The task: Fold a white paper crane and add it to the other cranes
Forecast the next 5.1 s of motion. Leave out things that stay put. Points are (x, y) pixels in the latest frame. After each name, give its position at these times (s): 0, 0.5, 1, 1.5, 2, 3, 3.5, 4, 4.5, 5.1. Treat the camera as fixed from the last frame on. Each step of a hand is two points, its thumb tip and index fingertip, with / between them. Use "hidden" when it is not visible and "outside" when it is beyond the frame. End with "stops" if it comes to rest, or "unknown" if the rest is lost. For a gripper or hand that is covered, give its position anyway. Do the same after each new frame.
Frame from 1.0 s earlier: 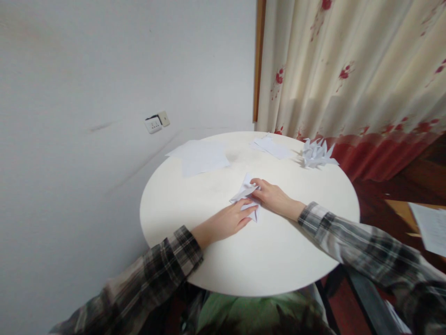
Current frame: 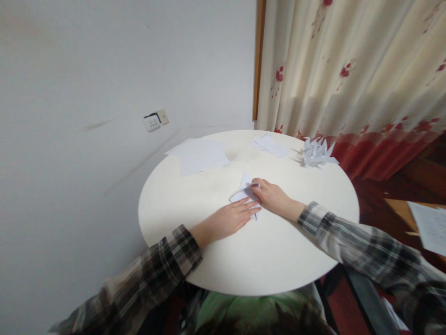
left hand: (250, 219)/(261, 211) (252, 231)/(259, 209) (252, 230)/(257, 211) (252, 230)/(256, 209) (252, 232)/(260, 214) (254, 230)/(259, 215) (253, 228)/(257, 208) (253, 227)/(252, 205) (253, 227)/(253, 205) (254, 226)/(259, 207)

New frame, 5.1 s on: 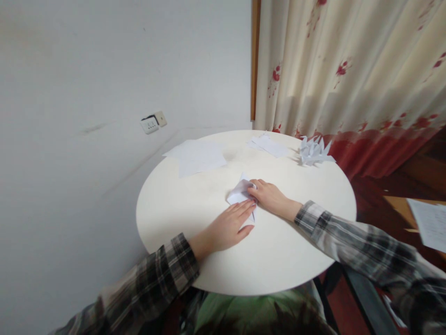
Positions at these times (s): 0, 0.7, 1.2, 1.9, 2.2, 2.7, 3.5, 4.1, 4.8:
left hand: (252, 227)/(258, 208) (252, 228)/(260, 215) (251, 223)/(257, 218) (251, 225)/(255, 223) (251, 225)/(255, 224) (250, 224)/(259, 218) (247, 228)/(258, 221) stops

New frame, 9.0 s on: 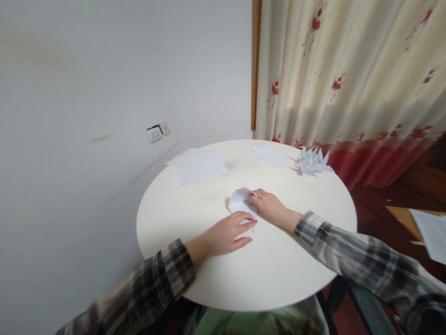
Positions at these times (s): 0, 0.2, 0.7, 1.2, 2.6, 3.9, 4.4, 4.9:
left hand: (251, 241)/(259, 226) (251, 241)/(259, 226) (249, 241)/(256, 225) (249, 241)/(257, 224) (253, 254)/(259, 233) (254, 219)/(256, 216) (252, 232)/(258, 227) (252, 220)/(254, 211)

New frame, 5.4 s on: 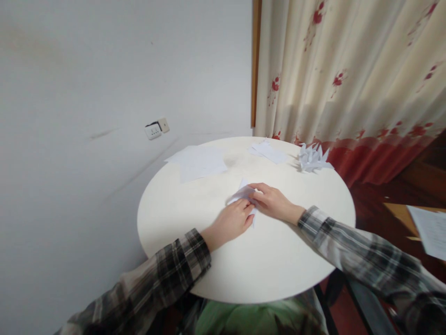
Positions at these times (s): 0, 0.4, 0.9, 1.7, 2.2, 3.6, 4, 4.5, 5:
partly folded white paper crane: (243, 198) (244, 199) (245, 198) (245, 201) (245, 201) (244, 210) stops
left hand: (252, 216)/(254, 209) (253, 216)/(256, 207) (254, 217)/(257, 208) (252, 226)/(259, 220) (255, 237)/(260, 228) (253, 190)/(251, 184) (249, 184)/(249, 183) (251, 184)/(251, 181) (249, 186)/(237, 177)
right hand: (256, 202)/(251, 201) (255, 203)/(257, 191) (257, 197)/(259, 187) (257, 197)/(259, 189) (257, 196)/(259, 189) (257, 207)/(255, 203) stops

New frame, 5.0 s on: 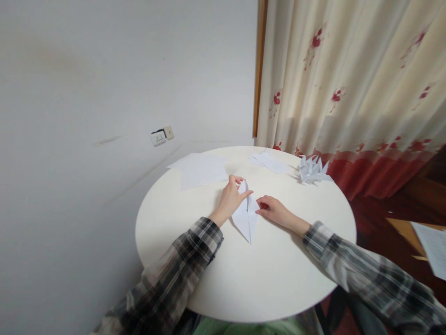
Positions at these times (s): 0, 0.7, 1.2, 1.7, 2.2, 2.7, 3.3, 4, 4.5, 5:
left hand: (251, 192)/(241, 183) (253, 194)/(250, 195) (253, 195)/(248, 197) (254, 197)/(250, 194) (253, 192)/(249, 187) (255, 192)/(249, 176) (254, 187)/(254, 184) (251, 189)/(247, 189) (255, 190)/(251, 192) (255, 193)/(250, 194)

